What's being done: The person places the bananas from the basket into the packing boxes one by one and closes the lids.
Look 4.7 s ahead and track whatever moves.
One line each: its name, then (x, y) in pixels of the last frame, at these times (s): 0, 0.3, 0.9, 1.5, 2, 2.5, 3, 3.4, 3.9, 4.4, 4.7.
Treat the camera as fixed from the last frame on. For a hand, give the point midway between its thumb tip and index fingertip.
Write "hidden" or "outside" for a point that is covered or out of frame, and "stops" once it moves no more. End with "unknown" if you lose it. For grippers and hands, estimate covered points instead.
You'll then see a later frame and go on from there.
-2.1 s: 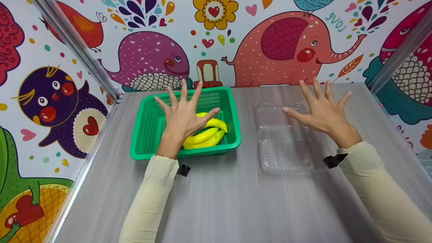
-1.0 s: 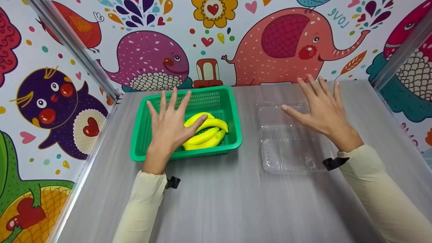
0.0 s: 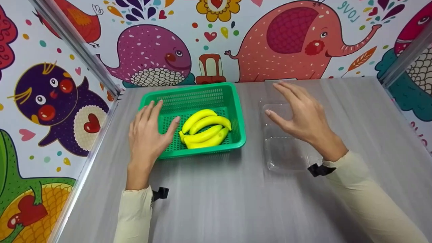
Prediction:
yellow banana: (210, 142) (210, 142) (210, 142) (210, 142) (210, 142) (204, 144) (204, 144) (203, 144) (201, 142) (200, 133) (205, 126)
left hand: (169, 112) (158, 118) (145, 121) (141, 129) stops
right hand: (270, 102) (257, 108) (236, 118) (220, 129) (213, 136) (209, 143) (212, 144) (212, 145) (211, 144) (212, 135) (216, 129)

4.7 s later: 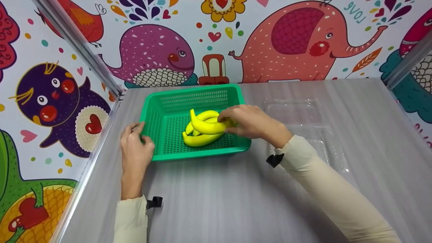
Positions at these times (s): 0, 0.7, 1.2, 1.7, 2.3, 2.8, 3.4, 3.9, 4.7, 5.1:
yellow banana: (210, 128) (228, 126) (247, 128) (265, 128) (286, 133) (296, 141) (295, 148) stops
right hand: (221, 131) (240, 132) (257, 134) (274, 135) (294, 140) (305, 147) (304, 154) (304, 153) (302, 152) (297, 148)

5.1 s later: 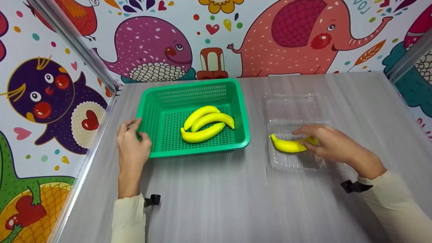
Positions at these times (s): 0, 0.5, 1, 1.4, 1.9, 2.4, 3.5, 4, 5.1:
right hand: (297, 144) (276, 133) (247, 131) (231, 130) (221, 131) (211, 136) (203, 138) (204, 140) (207, 131)

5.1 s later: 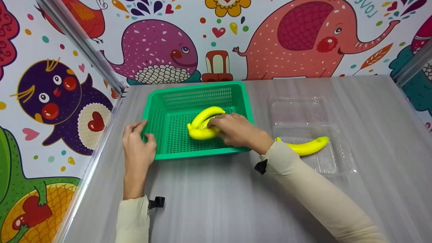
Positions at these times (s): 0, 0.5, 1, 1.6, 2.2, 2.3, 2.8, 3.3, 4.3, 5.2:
yellow banana: (205, 134) (208, 135) (217, 131) (231, 129) (251, 132) (255, 132) (275, 133) (292, 138) (299, 144) (299, 142)
right hand: (212, 134) (217, 135) (227, 134) (243, 133) (262, 137) (266, 138) (285, 139) (301, 144) (309, 150) (309, 149)

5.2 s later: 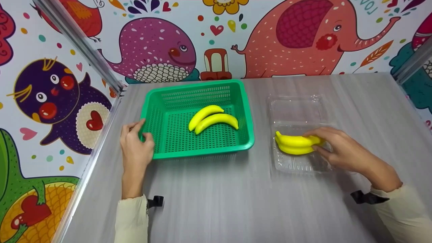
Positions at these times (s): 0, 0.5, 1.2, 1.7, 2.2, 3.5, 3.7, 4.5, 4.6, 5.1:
right hand: (308, 148) (303, 144) (273, 136) (246, 133) (228, 132) (215, 124) (216, 121) (221, 122) stops

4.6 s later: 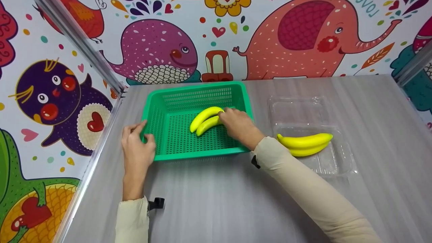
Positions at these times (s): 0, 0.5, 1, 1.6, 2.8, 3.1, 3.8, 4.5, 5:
yellow banana: (213, 122) (213, 125) (213, 126) (210, 123) (218, 114) (228, 111) (253, 118) (280, 127) (298, 134)
right hand: (223, 125) (224, 127) (222, 126) (218, 125) (225, 117) (237, 117) (261, 122) (286, 134) (305, 142)

